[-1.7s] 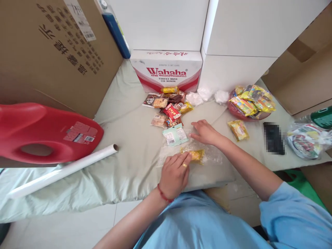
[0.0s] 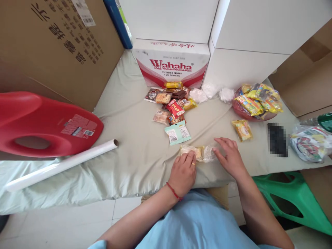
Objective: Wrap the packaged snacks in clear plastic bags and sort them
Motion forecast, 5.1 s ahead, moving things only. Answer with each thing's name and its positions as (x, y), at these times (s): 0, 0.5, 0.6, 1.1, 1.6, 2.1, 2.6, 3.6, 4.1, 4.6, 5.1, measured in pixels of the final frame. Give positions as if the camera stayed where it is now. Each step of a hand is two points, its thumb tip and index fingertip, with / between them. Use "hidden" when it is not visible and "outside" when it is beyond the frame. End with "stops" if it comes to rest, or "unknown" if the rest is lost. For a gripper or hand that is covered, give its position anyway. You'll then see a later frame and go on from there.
yellow snack packet: (191, 152) (186, 151) (183, 149) (196, 152) (227, 134) (226, 131) (231, 133) stops
clear plastic wrap sheet: (200, 153) (186, 151) (183, 149) (196, 152) (227, 134) (227, 131) hidden hidden hidden hidden hidden
clear plastic wrap sheet: (226, 94) (226, 94) (226, 94) (226, 94) (226, 94) (226, 94) (226, 91) (202, 153) (196, 157) (198, 157) (198, 164)
left hand: (193, 165)/(198, 156) (191, 164)/(198, 157) (183, 164)/(190, 157) (177, 163)/(178, 154) (185, 160)/(188, 155) (145, 169)/(145, 161) (147, 169)/(149, 163) (197, 160)/(198, 160) (187, 156)/(184, 158) (188, 162)/(183, 151) (192, 164)/(190, 162)
right hand: (213, 151)/(210, 144) (192, 147)/(192, 150) (183, 150)/(184, 151) (200, 147)/(196, 143) (230, 132)/(227, 129) (229, 122)/(227, 120) (218, 98)/(218, 98) (208, 146)/(203, 149) (206, 156)/(204, 161) (207, 158)/(209, 163) (210, 162)/(210, 151)

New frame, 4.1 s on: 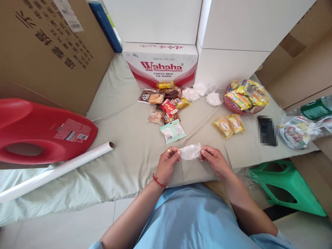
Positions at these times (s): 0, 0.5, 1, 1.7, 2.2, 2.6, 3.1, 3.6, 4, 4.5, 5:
clear plastic wrap sheet: (190, 151) (193, 151) (193, 157) (184, 151) (183, 156) (188, 157) (179, 159) (178, 158) (193, 160) (186, 158) (185, 159)
left hand: (182, 151)/(180, 154) (183, 157)/(178, 147) (187, 158)/(186, 157) (174, 144)/(173, 150) (165, 144)/(175, 156) (183, 159)/(176, 137) (166, 142)/(168, 151) (163, 143)/(165, 155) (161, 138)/(170, 151) (168, 145)/(180, 152) (158, 154)/(157, 154)
right hand: (201, 150)/(200, 155) (202, 152)/(204, 157) (204, 155)/(204, 145) (208, 152)/(206, 158) (200, 147)/(196, 145) (194, 153)/(196, 157) (200, 148)/(201, 150) (192, 147)/(193, 149) (221, 143)/(220, 141) (200, 157)/(198, 160) (203, 141)/(207, 143)

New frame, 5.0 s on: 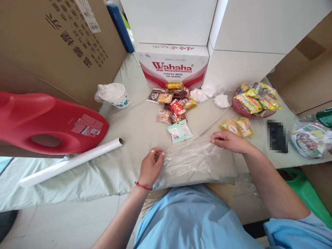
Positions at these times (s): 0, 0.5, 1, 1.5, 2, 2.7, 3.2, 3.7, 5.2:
yellow snack packet: (190, 104) (190, 104) (190, 104) (190, 104) (190, 104) (193, 106) (203, 153) (210, 146) (200, 148)
clear plastic wrap sheet: (191, 159) (199, 157) (192, 160) (207, 162) (200, 158) (205, 156) (206, 162) (202, 162) (203, 146)
crumpled white plastic wad: (198, 95) (198, 95) (198, 95) (198, 95) (198, 95) (202, 96) (206, 104) stops
left hand: (165, 152)/(163, 153) (184, 173)/(189, 175) (159, 169)/(166, 174) (190, 181)/(188, 154) (183, 159)/(190, 149) (185, 165)/(188, 153) (188, 169)/(188, 151) (185, 174)/(185, 150) (189, 162)/(199, 156)
right hand: (210, 142)/(213, 145) (212, 139)/(216, 141) (216, 148)/(216, 151) (228, 147)/(228, 145) (217, 159)/(213, 146) (199, 105)/(197, 102) (209, 142)/(208, 144) (213, 150)/(205, 139) (204, 129)/(202, 119)

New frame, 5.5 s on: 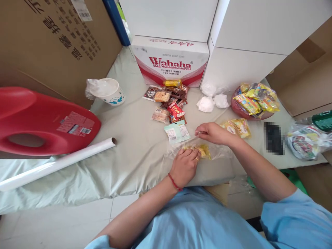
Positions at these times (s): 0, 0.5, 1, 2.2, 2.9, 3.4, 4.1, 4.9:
yellow snack packet: (200, 151) (195, 154) (194, 154) (191, 146) (220, 117) (220, 113) stops
clear plastic wrap sheet: (200, 152) (193, 155) (191, 155) (191, 146) (220, 117) hidden hidden hidden
white paper cup with blue pattern: (112, 92) (112, 92) (112, 92) (112, 92) (112, 92) (110, 88) (188, 155) (184, 156)
crumpled clear plastic wrap: (98, 88) (98, 88) (98, 88) (98, 88) (98, 88) (92, 86) (181, 149) (198, 143)
left hand: (198, 158)/(202, 154) (153, 138)/(159, 139) (179, 159)/(174, 161) (175, 173)/(183, 167) (143, 171)/(146, 168) (122, 97)/(111, 88) (180, 167)/(183, 166) (172, 168)/(179, 157)
right hand: (198, 136)/(195, 137) (199, 160)/(193, 161) (201, 159)/(192, 160) (178, 159)/(183, 152) (230, 113)/(227, 112) (229, 122)/(225, 118) (193, 151)/(185, 146) (200, 149)/(194, 139)

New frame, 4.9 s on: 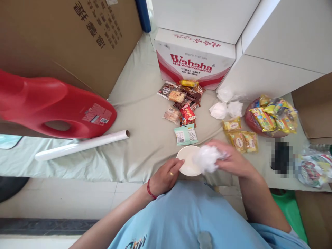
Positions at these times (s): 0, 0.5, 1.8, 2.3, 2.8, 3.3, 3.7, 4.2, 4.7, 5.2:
yellow snack packet: (232, 125) (232, 125) (232, 125) (232, 125) (232, 125) (232, 125) (232, 125) (232, 125) (232, 125) (222, 133)
crumpled clear plastic wrap: (207, 158) (236, 94) (236, 94) (236, 94) (233, 98) (238, 124) (219, 160) (206, 150) (221, 137) (217, 145)
left hand: (177, 170)/(185, 163) (181, 172)/(186, 172) (177, 155)/(182, 155) (168, 141)/(171, 140) (163, 151)/(166, 150) (173, 152)/(176, 153) (207, 164)/(206, 151) (176, 155)/(174, 161) (209, 154)/(218, 153) (216, 144)/(220, 145)
right hand: (208, 161)/(202, 150) (231, 138)/(230, 125) unknown

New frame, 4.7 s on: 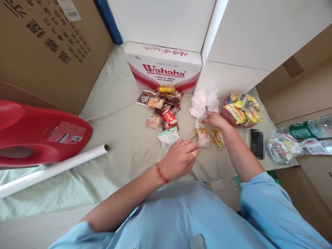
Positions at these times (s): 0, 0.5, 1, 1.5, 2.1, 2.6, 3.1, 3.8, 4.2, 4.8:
yellow snack packet: (203, 136) (202, 131) (207, 128) (211, 123) stops
crumpled clear plastic wrap: (200, 135) (198, 143) (194, 157) (205, 159) (215, 165) (196, 153) (176, 157) (180, 159) (175, 163) (173, 161)
left hand: (190, 153)/(199, 150) (199, 143)/(204, 143) (179, 143)/(186, 146) (196, 157)/(195, 151) (204, 159)/(201, 155) (194, 163)/(193, 151) (170, 156)/(178, 159) (167, 153)/(166, 150) (158, 150)/(156, 153) (151, 149)/(150, 150)
right hand: (199, 122)/(202, 118) (205, 140)/(200, 135) (213, 130)/(211, 123) (221, 119)/(220, 118) (223, 152)/(226, 150) (204, 143)/(201, 144) (187, 152)/(189, 151) (196, 151)/(198, 149) (197, 161)/(195, 159) (181, 169)/(179, 171)

